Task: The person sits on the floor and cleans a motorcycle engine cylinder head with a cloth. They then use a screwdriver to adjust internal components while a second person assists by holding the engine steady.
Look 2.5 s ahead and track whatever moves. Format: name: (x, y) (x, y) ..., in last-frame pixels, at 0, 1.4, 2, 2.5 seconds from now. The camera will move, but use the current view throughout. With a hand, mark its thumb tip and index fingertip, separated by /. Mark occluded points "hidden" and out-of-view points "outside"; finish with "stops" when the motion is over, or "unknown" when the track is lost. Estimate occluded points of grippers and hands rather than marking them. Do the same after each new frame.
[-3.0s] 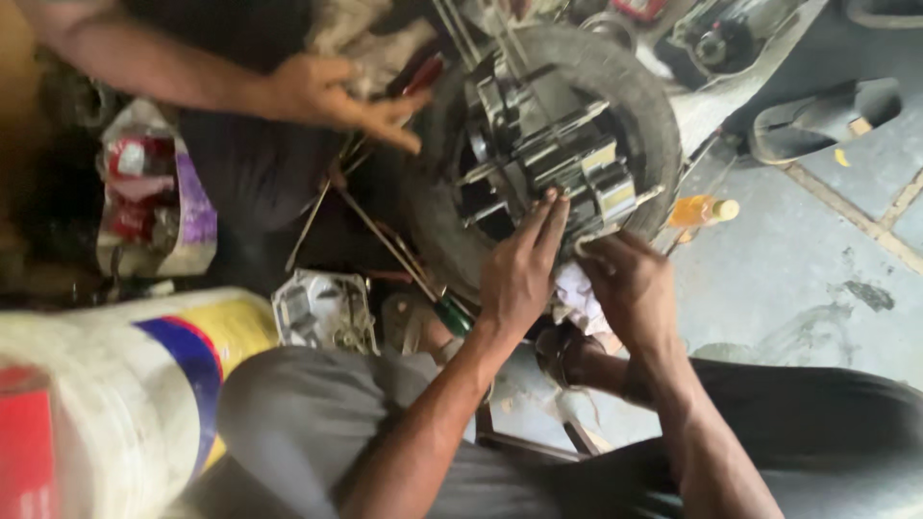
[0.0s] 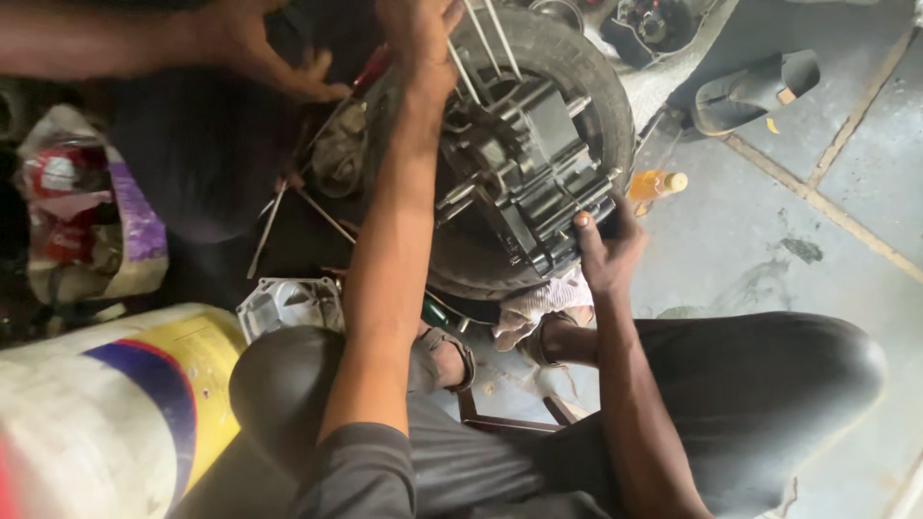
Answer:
metal engine crankcase with long studs: (526, 170) (591, 261) (638, 336) (633, 355)
right hand: (581, 212)/(599, 188) (551, 163)/(565, 145) (611, 287)/(660, 295) (627, 329)/(701, 314)

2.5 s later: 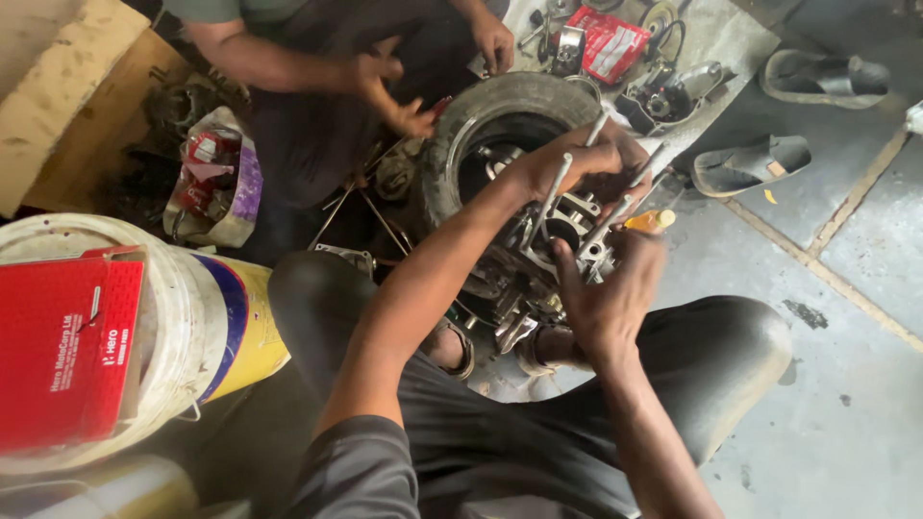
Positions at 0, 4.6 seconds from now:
left hand: (623, 170)/(628, 199) (450, 225)/(443, 234)

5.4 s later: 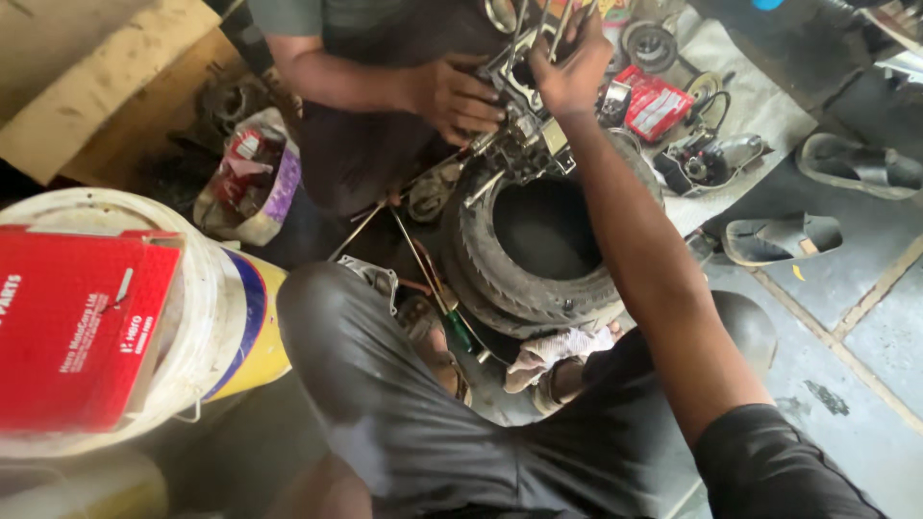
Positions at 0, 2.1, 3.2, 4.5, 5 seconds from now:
metal engine crankcase with long studs: (528, 108) (525, 111) (509, 103) (516, 105) (521, 111)
white cloth rag: (555, 355) (525, 329) (493, 266) stops
left hand: (494, 448)/(486, 447) (495, 316)/(501, 306) (491, 163)/(481, 168) (477, 154)/(466, 160) (466, 142)/(465, 150)
right hand: (542, 43)/(569, 42) (521, 52)/(546, 36) (527, 48)/(556, 41) (536, 47)/(570, 36) (553, 59)/(599, 25)

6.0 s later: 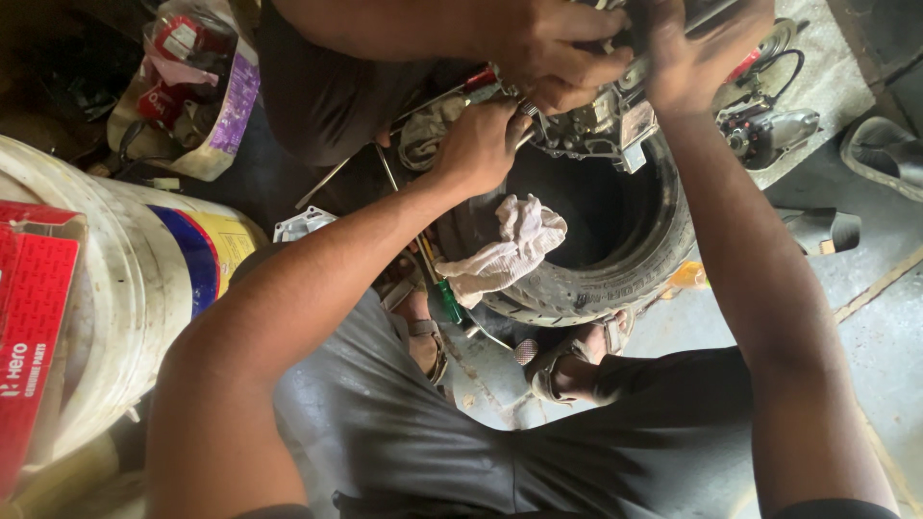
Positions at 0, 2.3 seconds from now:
right hand: (663, 16)/outside outside

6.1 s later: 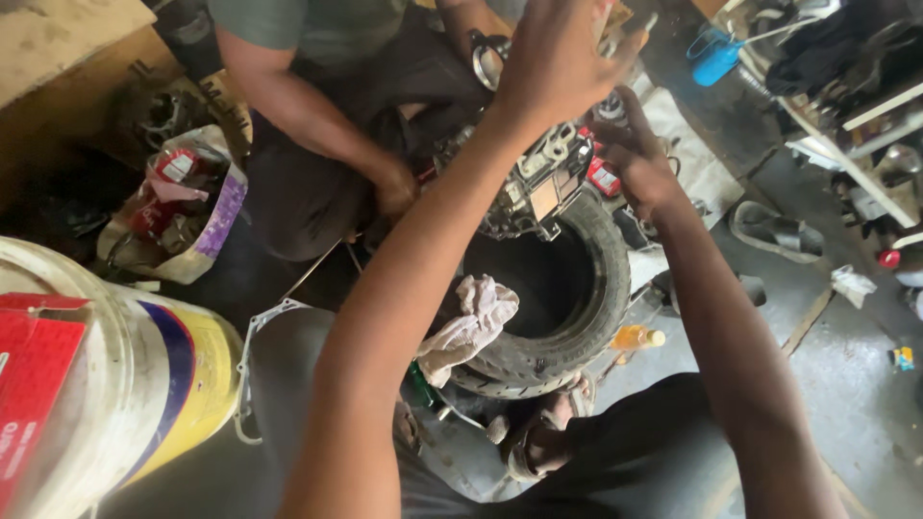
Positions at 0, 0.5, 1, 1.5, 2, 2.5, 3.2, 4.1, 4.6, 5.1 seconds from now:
metal engine crankcase with long studs: (531, 170) (518, 165) (515, 172) (519, 161) (521, 157) (520, 154) (527, 145) (531, 151) (529, 154) (523, 143)
right hand: (602, 155)/(620, 91) (535, 144)/(581, 78) (535, 139)/(573, 81) (550, 142)/(590, 98) (547, 141)/(595, 94) (538, 141)/(579, 78) (534, 142)/(582, 80) (605, 123)/(598, 99) (593, 121)/(581, 139) (590, 115)/(578, 135)

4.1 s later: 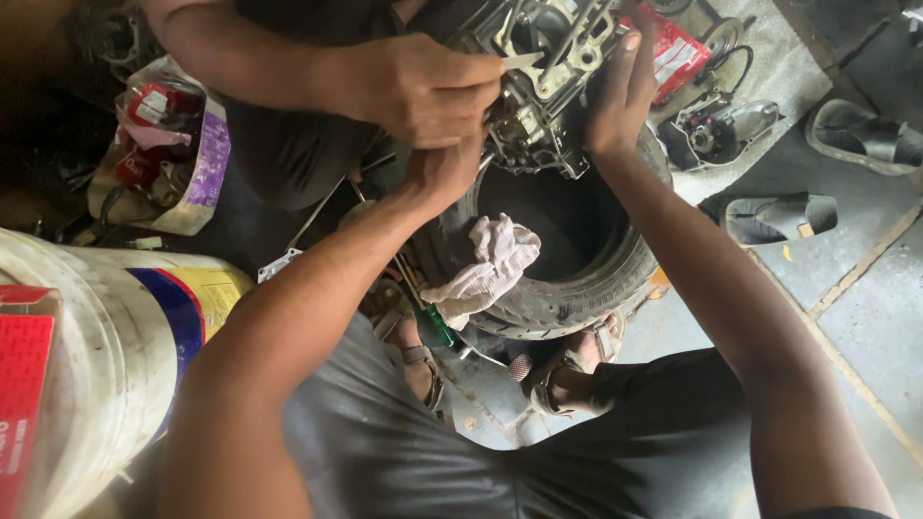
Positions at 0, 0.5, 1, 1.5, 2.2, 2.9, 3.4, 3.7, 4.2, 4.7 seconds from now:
metal engine crankcase with long studs: (542, 84) (540, 88) (531, 77) (532, 73) (533, 60) (531, 60) (535, 53) (538, 52) (541, 81) (543, 88)
left hand: (483, 112)/(488, 95) (492, 109)/(497, 90) (527, 111)/(521, 98) (525, 114)/(515, 112) (546, 144)/(538, 124) (527, 138)/(528, 114) (517, 146)/(516, 125) (494, 153)/(484, 147) (497, 136)/(486, 128) (490, 134)/(477, 129)
right hand: (637, 42)/(628, 6) (622, 38)/(606, 62) (617, 31)/(602, 57) (621, 30)/(600, 58) (599, 63)/(635, 27) (635, 46)/(613, 31) (643, 36)/(599, 56) (653, 38)/(605, 40) (647, 44)/(610, 30) (649, 46)/(613, 34)

